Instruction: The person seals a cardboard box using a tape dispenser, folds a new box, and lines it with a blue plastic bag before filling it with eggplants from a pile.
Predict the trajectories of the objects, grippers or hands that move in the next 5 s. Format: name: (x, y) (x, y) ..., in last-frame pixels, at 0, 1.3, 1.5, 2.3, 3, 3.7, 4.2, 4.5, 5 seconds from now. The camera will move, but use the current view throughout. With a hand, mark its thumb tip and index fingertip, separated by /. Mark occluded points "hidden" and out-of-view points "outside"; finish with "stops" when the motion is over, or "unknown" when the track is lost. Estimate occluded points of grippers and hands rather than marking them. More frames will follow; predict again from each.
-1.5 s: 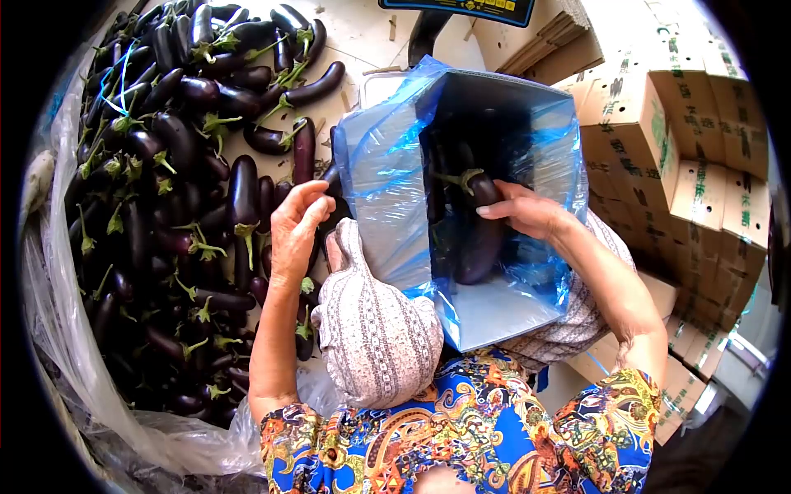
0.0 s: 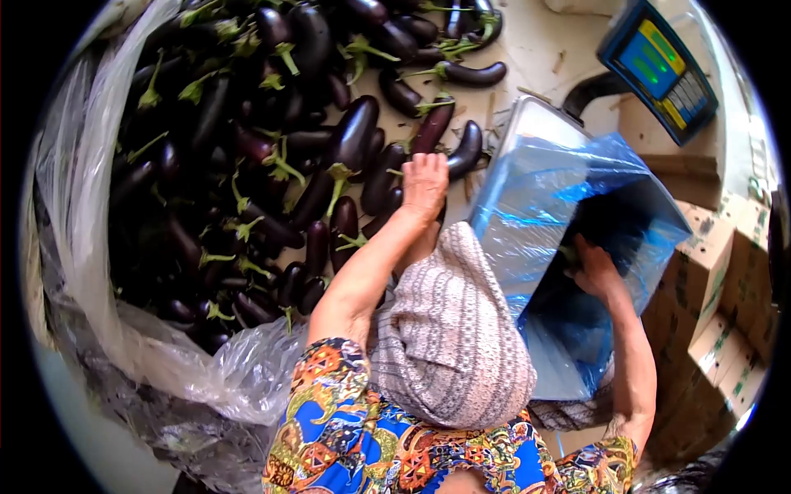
curved dark eggplant: (465, 151) (584, 218) (576, 217) (551, 208) hidden hidden hidden hidden hidden
long purple eggplant: (316, 248) (316, 248) (316, 248) (316, 248) (316, 248) (317, 249) (294, 211) (330, 160) (330, 160)
left hand: (441, 183)/(443, 157) (572, 315)/(567, 280) (560, 316)/(556, 283) (534, 271)/(540, 258) (332, 207)/(333, 195) (330, 275)/(319, 251) (292, 252)/(302, 222) (292, 273)/(283, 255) (299, 286)/(284, 270)
right hand: (568, 271)/(572, 233) (565, 264)/(559, 250) (552, 251)/(546, 237) (559, 273)/(553, 243) (542, 265)/(558, 225) (574, 279)/(576, 253) (562, 308)/(559, 283) (561, 306)/(560, 284) (570, 303)/(568, 283)

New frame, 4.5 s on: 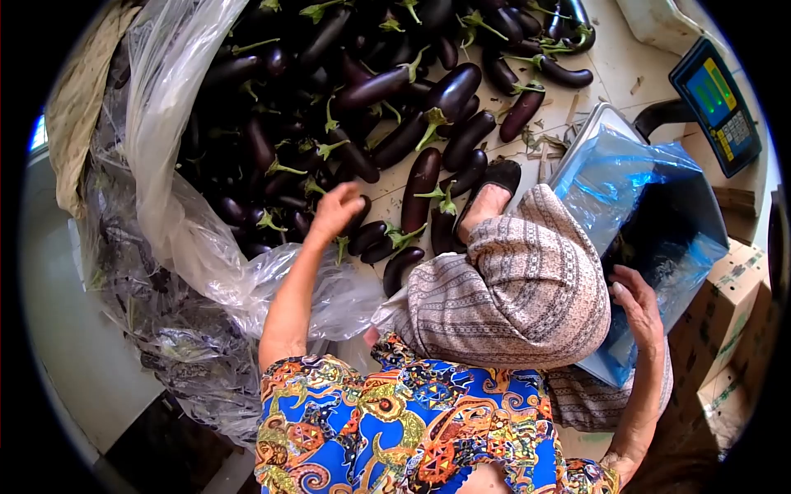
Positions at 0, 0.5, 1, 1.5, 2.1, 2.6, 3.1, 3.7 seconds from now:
large glossy dark eggplant: hidden hidden (612, 192) (628, 301) (612, 259) (615, 261) (611, 236) (599, 183)
left hand: (361, 201)/(355, 185) (357, 225)/(346, 206) (581, 195)/(643, 163) (609, 194)/(629, 169) (473, 203)/(478, 191) (458, 243)/(463, 228) (401, 237)/(402, 231) (399, 252)/(397, 230)
right hand: (617, 284)/(615, 269) (624, 285)/(623, 270) (664, 264)/(635, 247) (638, 298)/(640, 256) (590, 254)/(604, 238) (594, 259)/(609, 232) (609, 237)/(603, 246) (698, 142)/(669, 157)

